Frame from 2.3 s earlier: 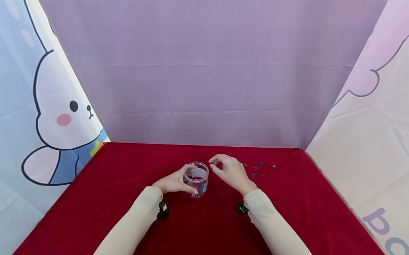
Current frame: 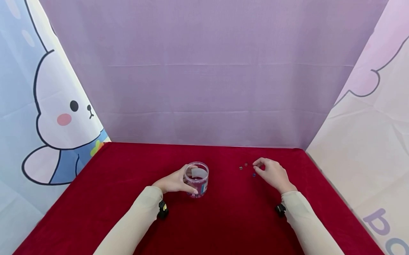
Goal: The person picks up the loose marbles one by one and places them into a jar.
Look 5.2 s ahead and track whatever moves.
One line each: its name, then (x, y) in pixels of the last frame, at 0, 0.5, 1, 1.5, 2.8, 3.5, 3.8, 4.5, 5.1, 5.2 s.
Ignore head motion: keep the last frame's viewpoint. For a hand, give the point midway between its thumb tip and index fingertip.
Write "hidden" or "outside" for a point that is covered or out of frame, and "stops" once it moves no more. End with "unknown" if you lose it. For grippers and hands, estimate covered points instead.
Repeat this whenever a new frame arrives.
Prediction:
blue glass marble: (254, 175) (254, 175) (254, 175) (254, 175) (252, 173) (246, 170) (244, 169) (236, 166) (227, 165) (226, 165)
right hand: (254, 167) (253, 172) (253, 176) (251, 177) (250, 176) (245, 171) (242, 170) (235, 169) (225, 167) (224, 167)

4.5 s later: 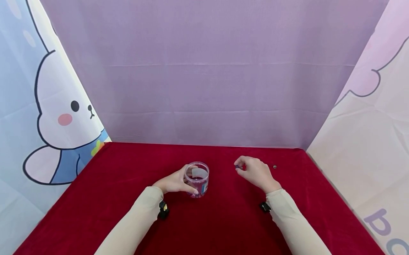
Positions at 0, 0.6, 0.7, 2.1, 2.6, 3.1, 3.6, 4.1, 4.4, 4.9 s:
blue glass marble: (236, 166) (227, 165) (226, 165) (204, 167) hidden hidden hidden hidden hidden hidden
right hand: (235, 169) (225, 167) (224, 167) (202, 170) (204, 169) (209, 168) (217, 169) (223, 170) (229, 169) (239, 169)

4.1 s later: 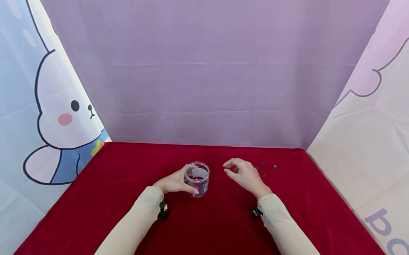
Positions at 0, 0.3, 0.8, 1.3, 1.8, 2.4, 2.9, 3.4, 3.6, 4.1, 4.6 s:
right hand: (223, 170) (230, 169) (240, 169) (249, 168) (257, 170) (261, 176) (263, 178) (263, 178) (263, 178) (261, 177) (259, 174)

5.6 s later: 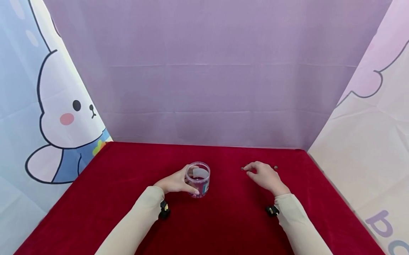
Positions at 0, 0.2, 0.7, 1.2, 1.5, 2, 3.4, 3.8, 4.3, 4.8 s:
dark clear glass marble: (246, 171) (243, 170) (233, 167) (222, 166) (216, 165) (207, 167) (200, 165) hidden hidden hidden
right hand: (245, 172) (242, 172) (231, 168) (220, 167) (214, 167) (205, 169) (198, 168) (199, 167) (208, 163) (223, 161)

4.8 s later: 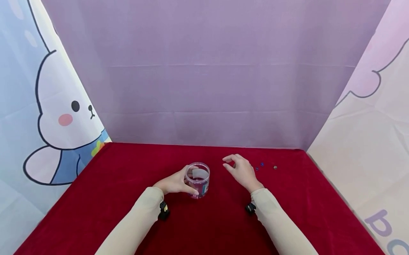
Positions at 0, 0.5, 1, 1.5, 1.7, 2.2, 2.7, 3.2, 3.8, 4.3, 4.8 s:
greenish glass marble: (242, 169) (242, 169) (242, 169) (242, 169) (243, 169) (243, 169) (242, 169) (240, 168) (232, 166) (224, 164) (218, 162)
right hand: (223, 163) (234, 164) (239, 168) (239, 172) (240, 173) (241, 172) (241, 172) (239, 171) (231, 168) (222, 166) (216, 165)

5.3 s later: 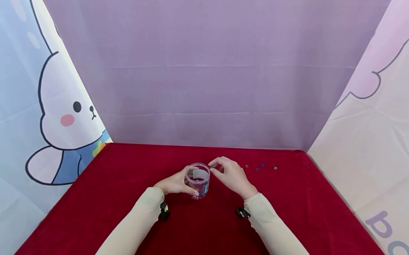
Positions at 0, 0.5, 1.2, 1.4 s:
greenish glass marble: (210, 167) (202, 170) hidden hidden
right hand: (209, 169) (200, 172) (202, 171) (204, 170)

